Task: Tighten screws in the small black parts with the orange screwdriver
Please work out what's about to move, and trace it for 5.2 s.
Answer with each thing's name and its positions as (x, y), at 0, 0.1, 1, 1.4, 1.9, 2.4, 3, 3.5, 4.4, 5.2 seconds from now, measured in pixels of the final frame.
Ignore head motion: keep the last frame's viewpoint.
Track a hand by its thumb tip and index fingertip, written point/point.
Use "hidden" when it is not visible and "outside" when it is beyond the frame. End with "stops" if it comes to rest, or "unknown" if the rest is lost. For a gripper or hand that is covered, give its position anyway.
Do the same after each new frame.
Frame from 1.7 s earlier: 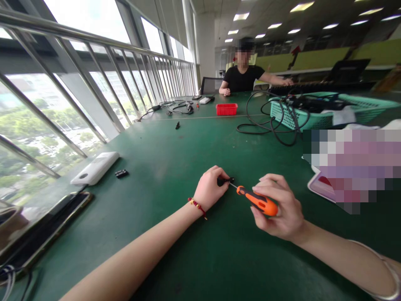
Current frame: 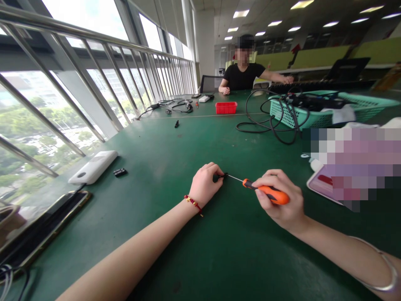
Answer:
orange and black screwdriver: (264, 191) (264, 191) (263, 194) (259, 190) (261, 195) (259, 196) (257, 187) (257, 188) (258, 195) (255, 190)
right hand: (258, 190)/(256, 191) (257, 190)/(256, 191) (254, 193)/(257, 180) (255, 194)/(258, 182) (253, 196)/(258, 181) (251, 196)/(255, 184) (255, 193)/(262, 177) (252, 194)/(260, 179) (249, 197)/(254, 186) (251, 198)/(255, 186)

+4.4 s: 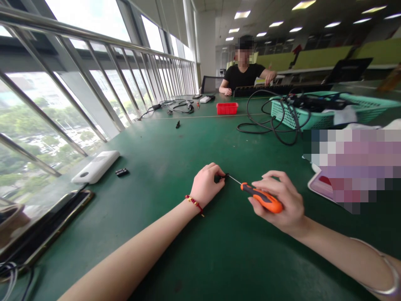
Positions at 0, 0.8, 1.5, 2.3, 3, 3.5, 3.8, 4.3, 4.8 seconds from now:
orange and black screwdriver: (259, 196) (256, 191) (254, 189) (259, 194) (258, 195) (254, 207) (254, 209) (261, 201) (244, 186)
left hand: (221, 180)/(223, 180) (222, 179)/(223, 180) (222, 180)/(223, 180) (220, 177)/(221, 176) (222, 176)/(221, 175) (221, 181)/(222, 179) (218, 180)/(219, 179) (221, 178)/(221, 178) (232, 194)/(232, 194)
right hand: (250, 198)/(255, 186) (252, 199)/(256, 186) (254, 198)/(259, 182) (252, 195)/(250, 192) (253, 194)/(251, 193) (248, 212)/(246, 209) (247, 215)/(246, 211) (254, 201)/(249, 199) (240, 193)/(237, 188)

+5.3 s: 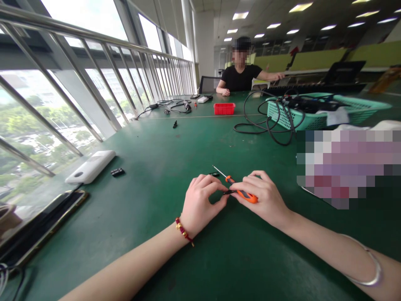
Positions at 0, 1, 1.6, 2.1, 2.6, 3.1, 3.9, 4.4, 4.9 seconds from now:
orange and black screwdriver: (239, 188) (245, 183) (244, 185) (249, 177) (294, 174) (233, 177) (234, 178) (260, 201) (254, 201)
small black plastic part: (214, 174) (147, 183) (144, 183) (148, 181) (211, 191) (216, 186) (217, 189) (213, 186) (215, 186)
left hand: (226, 194)/(227, 193) (149, 187)/(146, 186) (149, 184)/(145, 184) (153, 183)/(149, 183) (215, 192)/(214, 192) (222, 190)/(222, 190) (221, 193)/(224, 192) (217, 189)/(218, 188) (216, 189)/(218, 189)
right hand: (235, 193)/(231, 190) (242, 187)/(235, 184) (241, 188)/(234, 185) (247, 185)/(241, 178) (284, 184)/(279, 174) (232, 187)/(227, 179) (233, 188)/(228, 179) (249, 203)/(250, 195) (244, 205)/(245, 199)

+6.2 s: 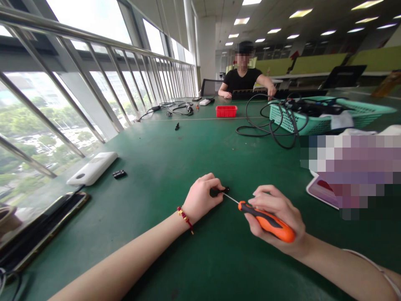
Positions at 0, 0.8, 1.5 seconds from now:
orange and black screwdriver: (263, 219) (260, 221) (252, 215)

